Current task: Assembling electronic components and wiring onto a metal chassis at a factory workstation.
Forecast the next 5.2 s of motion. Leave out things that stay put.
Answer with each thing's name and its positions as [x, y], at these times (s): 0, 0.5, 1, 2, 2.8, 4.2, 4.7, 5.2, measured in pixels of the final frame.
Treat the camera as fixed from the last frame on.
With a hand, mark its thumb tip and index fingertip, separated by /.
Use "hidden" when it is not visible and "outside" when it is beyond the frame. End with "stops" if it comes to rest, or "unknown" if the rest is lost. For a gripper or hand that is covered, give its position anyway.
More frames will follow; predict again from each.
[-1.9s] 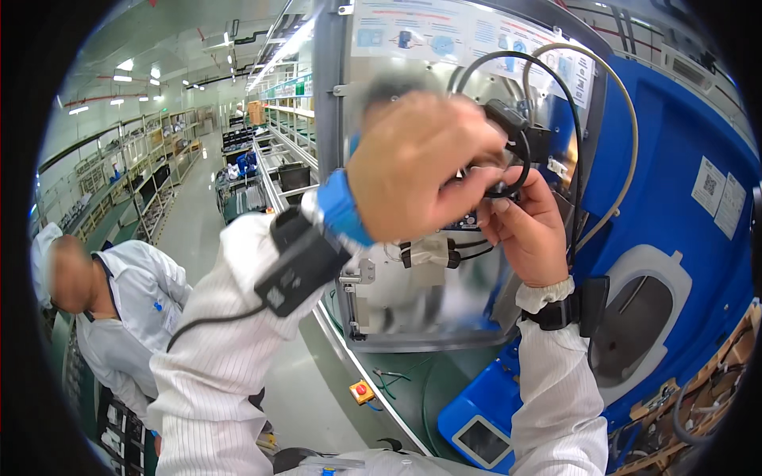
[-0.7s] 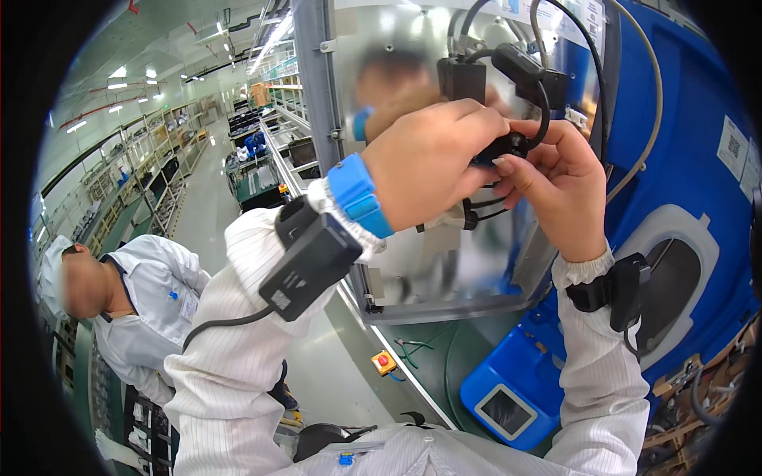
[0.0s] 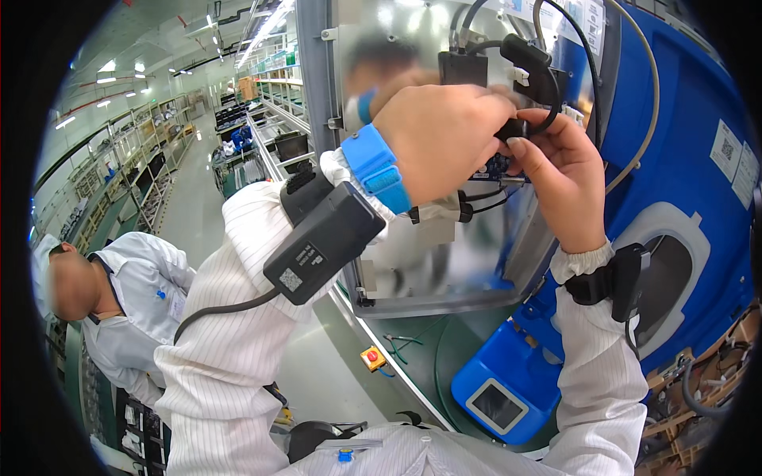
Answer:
hinged metal chassis door with circuit board: [458, 131] [458, 131] [450, 136] [465, 142] [449, 152] [466, 140] stops
short black cable with plug and ferrite block: [556, 99] [552, 97] [553, 97] [571, 94] [555, 76] [524, 86] [520, 92] [522, 95]
long black cable: [589, 42] [589, 42] [589, 42] [589, 42] [589, 42] [586, 20] [595, 33] [594, 33]
left hand: [486, 142]/[502, 114] [473, 148]/[492, 90] [380, 310]/[369, 273] [372, 317]/[370, 300] [367, 329]/[366, 322] [515, 8]/[488, 16] [508, 13]/[491, 20] [494, 20]/[493, 10]
right hand: [512, 146]/[516, 118] [525, 128]/[534, 105] [530, 93]/[521, 77] [565, 102]/[566, 99] [543, 94]/[551, 102] [511, 129]/[518, 111] [496, 141]/[504, 114] [556, 114]/[560, 84]

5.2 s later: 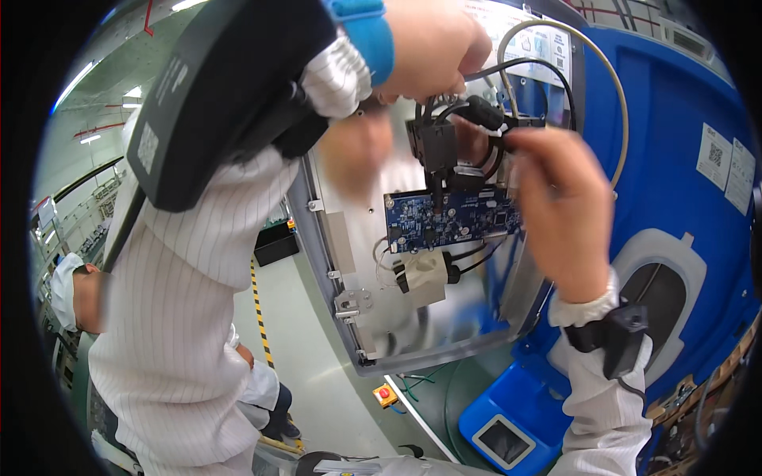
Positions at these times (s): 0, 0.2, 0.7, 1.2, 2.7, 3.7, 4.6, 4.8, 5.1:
short black cable with plug and ferrite block: [499, 145] [514, 148] [514, 148] [514, 148] hidden hidden hidden hidden hidden
long black cable: [555, 71] [563, 71] [529, 128] [654, 142] hidden hidden hidden hidden hidden
long thin screwdriver bit: hidden hidden hidden hidden [227, 449] [226, 455] outside outside outside
left hand: [459, 81]/[460, 70] [463, 84]/[462, 74] [464, 83]/[465, 71] [494, 326]/[497, 305] outside outside outside outside [318, 475]/outside
right hand: [522, 162]/[524, 132] [574, 90]/[571, 67] [547, 188]/[527, 154] [557, 433]/[551, 426] outside outside outside outside outside

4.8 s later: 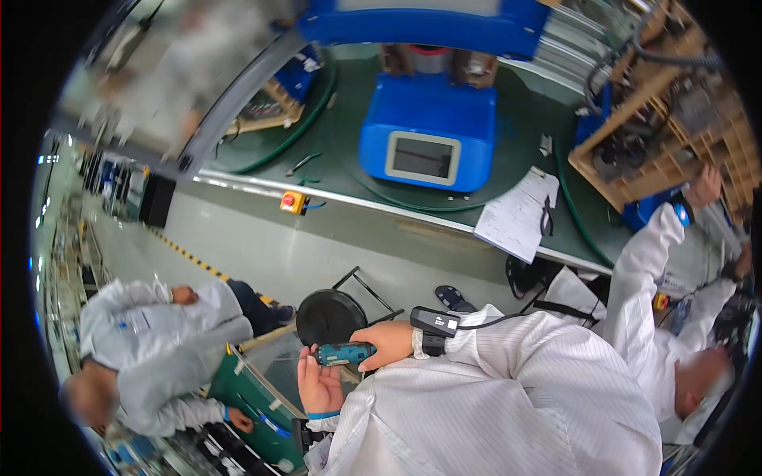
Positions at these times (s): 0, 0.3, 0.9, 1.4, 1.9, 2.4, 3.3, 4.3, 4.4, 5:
teal Makita cordless screwdriver: [350, 353] [346, 336] [441, 277] [429, 281] [419, 284] [432, 290] [324, 382] [364, 333] [361, 337] [364, 328]
long thin screwdriver bit: [298, 355] [293, 333] [288, 396] [287, 423] [266, 423] hidden hidden hidden hidden hidden
long dark screwdriver bit: hidden hidden hidden hidden [266, 417] [264, 417] [247, 421] [270, 428] [274, 433] [274, 433]
left hand: [308, 360]/[305, 348] [289, 331]/[296, 331] [309, 395]/[296, 392] [296, 423]/[296, 426] [272, 424]/[272, 428] [272, 417]/[275, 419] [250, 415]/[250, 400] [270, 424]/[275, 429] [264, 421]/[269, 428] [249, 428]/[240, 429]
right hand: [364, 368]/[355, 345] [364, 355]/[360, 333] [450, 294]/[457, 283] [436, 273]/[438, 257] [430, 297]/[429, 281] [443, 301]/[448, 285] [339, 397]/[321, 372] [372, 344]/[376, 331] [367, 349]/[371, 335] [373, 341]/[377, 326]

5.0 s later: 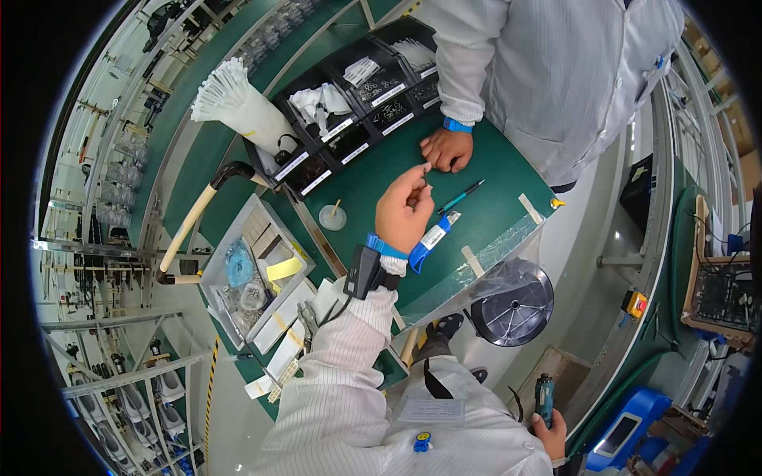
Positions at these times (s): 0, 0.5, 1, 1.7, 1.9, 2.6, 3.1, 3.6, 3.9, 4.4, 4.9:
teal Makita cordless screwdriver: [544, 402] [540, 407] [543, 363] [528, 348] [543, 361] [508, 407] [552, 448] outside outside outside outside
long steel screwdriver bit: hidden hidden [302, 377] [306, 373] [300, 372] [453, 357] [573, 408] outside outside outside outside
small silver screw: hidden hidden hidden hidden hidden hidden hidden hidden hidden [578, 425] [611, 447]
left hand: [424, 190]/[421, 168] [423, 230]/[407, 217] [389, 388]/[392, 377] [311, 384]/[307, 373] [308, 393]/[311, 379] [466, 367]/[470, 358] [567, 418]/[567, 416] outside outside [577, 427]/[577, 420] [595, 440]/[594, 440]
right hand: [536, 417]/[541, 413] [531, 419]/[539, 416] [550, 376]/[557, 370] [530, 364]/[538, 362] [544, 376]/[554, 372] [501, 435]/[512, 400] [538, 468]/[554, 444] outside outside outside outside

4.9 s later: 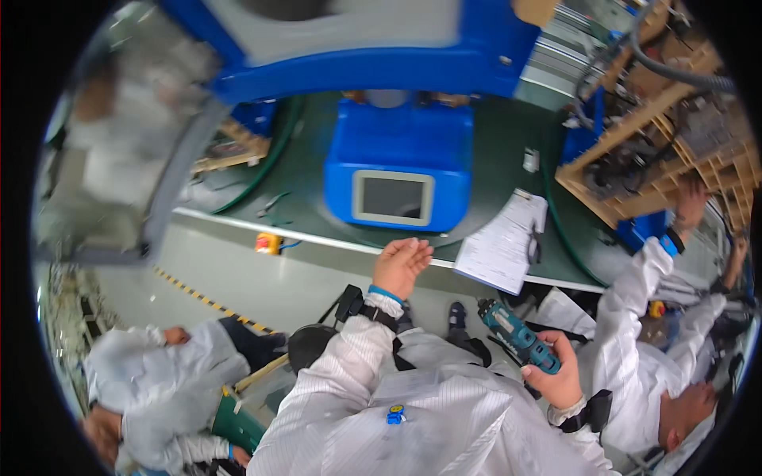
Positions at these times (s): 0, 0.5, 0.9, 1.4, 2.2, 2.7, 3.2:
teal Makita cordless screwdriver: [524, 342] [466, 332] [489, 343] [542, 335] [547, 310] [694, 75] hidden
long steel screwdriver bit: [473, 292] [313, 313] [308, 333] [351, 301] [342, 252] hidden hidden
small silver screw: [383, 257] [269, 299] [253, 330] [277, 276] [240, 246] hidden hidden
left hand: [412, 242]/[415, 241] [251, 297]/[260, 290] [235, 331]/[237, 324] [251, 281]/[262, 266] [195, 277]/[197, 251] unknown
right hand: [522, 372]/[539, 340] [511, 371]/[486, 311] [545, 375]/[503, 317] [599, 358]/[549, 321] [598, 345]/[545, 291] unknown

